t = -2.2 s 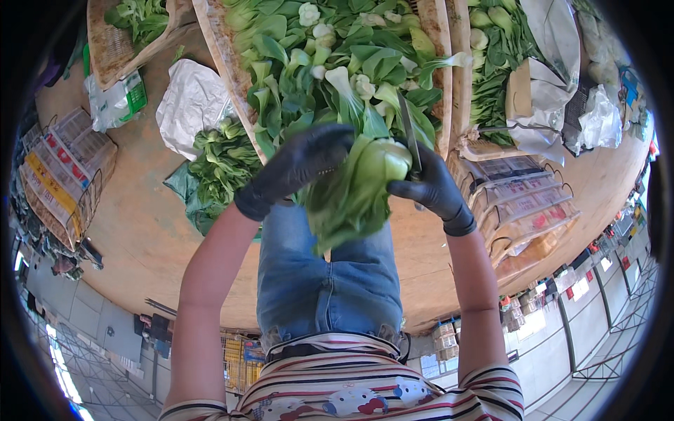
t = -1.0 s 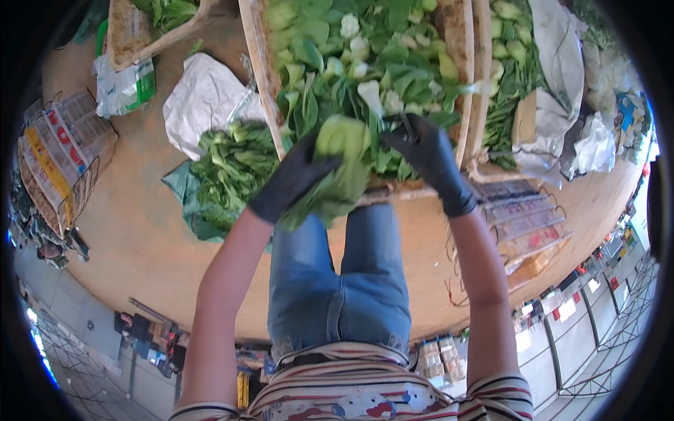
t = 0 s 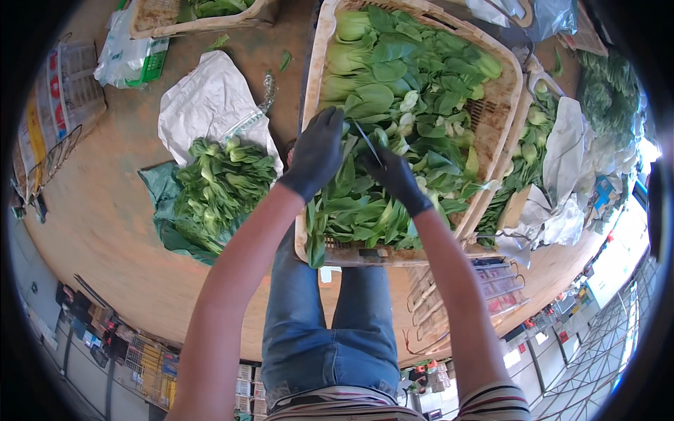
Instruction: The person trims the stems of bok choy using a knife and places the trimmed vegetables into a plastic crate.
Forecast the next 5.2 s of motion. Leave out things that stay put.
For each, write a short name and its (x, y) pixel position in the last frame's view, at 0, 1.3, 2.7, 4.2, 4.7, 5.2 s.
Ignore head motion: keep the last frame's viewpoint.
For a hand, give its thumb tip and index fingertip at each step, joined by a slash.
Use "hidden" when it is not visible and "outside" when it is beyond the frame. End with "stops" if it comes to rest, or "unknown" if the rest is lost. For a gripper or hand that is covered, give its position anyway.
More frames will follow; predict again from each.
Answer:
knife: (370, 145) (455, 246) (406, 318) (449, 285) (435, 259) (445, 252)
bok choy head: hidden hidden (458, 140) (421, 297) (383, 308) (411, 302)
left hand: (340, 138)/(342, 110) (457, 177)/(478, 158) (449, 166)/(459, 147) (418, 316)/(422, 266) (403, 323)/(410, 264) (400, 259)/(397, 234)
right hand: (367, 161)/(369, 154) (439, 248)/(450, 228) (396, 324)/(392, 317) (430, 313)/(451, 269) (421, 294)/(422, 272) (433, 291)/(420, 258)

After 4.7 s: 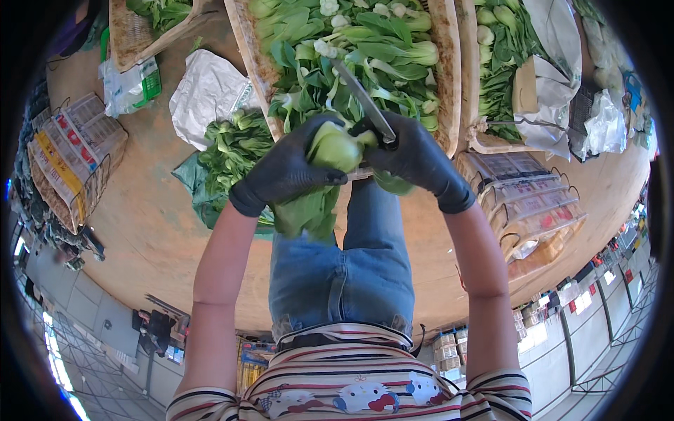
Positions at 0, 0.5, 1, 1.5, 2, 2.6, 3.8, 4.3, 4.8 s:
knife: (369, 107) (389, 103) (366, 105) (359, 96) (364, 98) (422, 114) (452, 129) (442, 160) (392, 133)
bok choy head: (321, 174) (371, 172) (331, 163) (318, 172) (302, 173) (269, 179) hidden hidden hidden
bok choy head: hidden hidden hidden hidden hidden hidden (411, 97) (341, 115) (351, 135)
left hand: (347, 187)/(341, 121) (331, 121)/(327, 101) (330, 166)/(328, 136) (323, 156)/(326, 131) (305, 186)/(309, 132) (269, 172)/(261, 154) (410, 140)/(424, 112) (356, 141)/(332, 79) (362, 169)/(346, 109)
right hand: (368, 153)/(363, 128) (384, 147)/(372, 123) (362, 144)/(350, 111) (342, 144)/(343, 114) (358, 124)/(363, 108) (406, 116)/(412, 114) (442, 126)/(439, 131) (423, 167)/(435, 170) (412, 122)/(421, 124)

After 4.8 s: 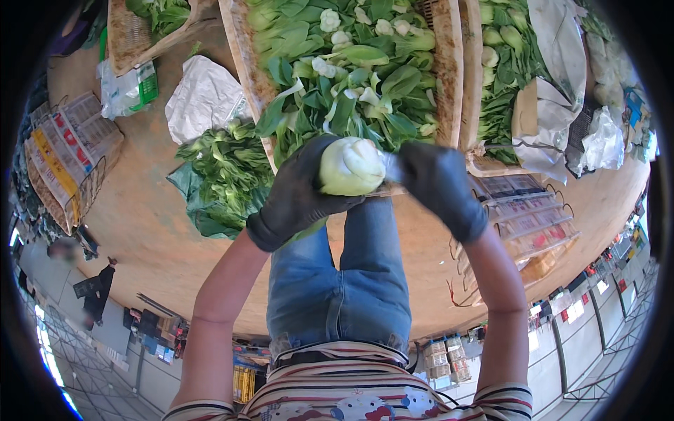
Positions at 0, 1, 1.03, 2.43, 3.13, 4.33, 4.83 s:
knife: (388, 166) (323, 181) (322, 186) (371, 158) (457, 195) (429, 135) (392, 150)
bok choy head: (345, 174) (301, 182) (302, 184) (305, 227) hidden (196, 115) (196, 115)
bok choy head: hidden hidden hidden hidden hidden (394, 149) (341, 166)
left hand: (356, 207)/(342, 146) (300, 215)/(293, 147) (299, 217)/(292, 148) (292, 245)/(299, 176) (383, 160)/(395, 148) (392, 167)/(405, 104) (364, 188)/(368, 136)
right hand: (408, 156)/(417, 158) (349, 176)/(364, 173) (348, 178)/(363, 175) (372, 170)/(379, 174) (443, 199)/(437, 201) (400, 165)/(426, 120) (370, 166)/(382, 142)

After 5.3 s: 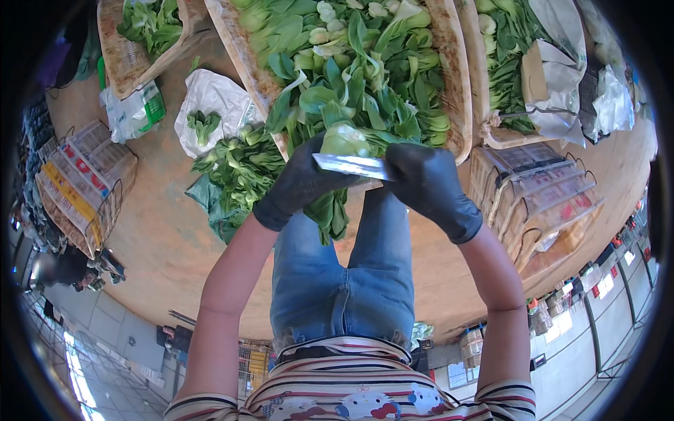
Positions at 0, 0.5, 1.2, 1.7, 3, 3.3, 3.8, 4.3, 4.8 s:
knife: (360, 166) (421, 141) (447, 106) (409, 108) (483, 164) (481, 185) (498, 136) (450, 146) (419, 104)
bok choy head: (339, 168) (339, 172) (398, 148) (347, 155) hidden hidden hidden hidden hidden
bok choy head: hidden hidden hidden hidden (429, 114) (431, 109) (460, 134) (397, 165) (342, 163)
left hand: (357, 177)/(353, 139) (357, 198)/(341, 135) (352, 112)/(348, 92) (340, 168)/(335, 126) (435, 127)/(441, 106) (433, 124)/(440, 115) (450, 158)/(468, 103) (406, 187)/(419, 124) (356, 186)/(359, 124)
right hand: (386, 162)/(398, 159) (403, 153)/(406, 150) (435, 130)/(416, 111) (398, 141)/(392, 128) (469, 172)/(464, 166) (467, 189)/(462, 183) (459, 167)/(487, 121) (437, 166)/(436, 125) (420, 140)/(431, 127)

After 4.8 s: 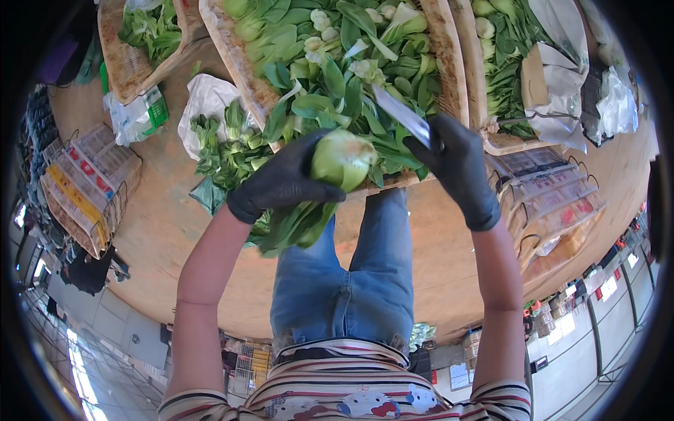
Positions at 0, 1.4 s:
bok choy head: (329, 179) (373, 164)
left hand: (341, 202)/(346, 139) (346, 168)/(349, 121)
right hand: (407, 154)/(419, 141) (375, 164)/(396, 118)

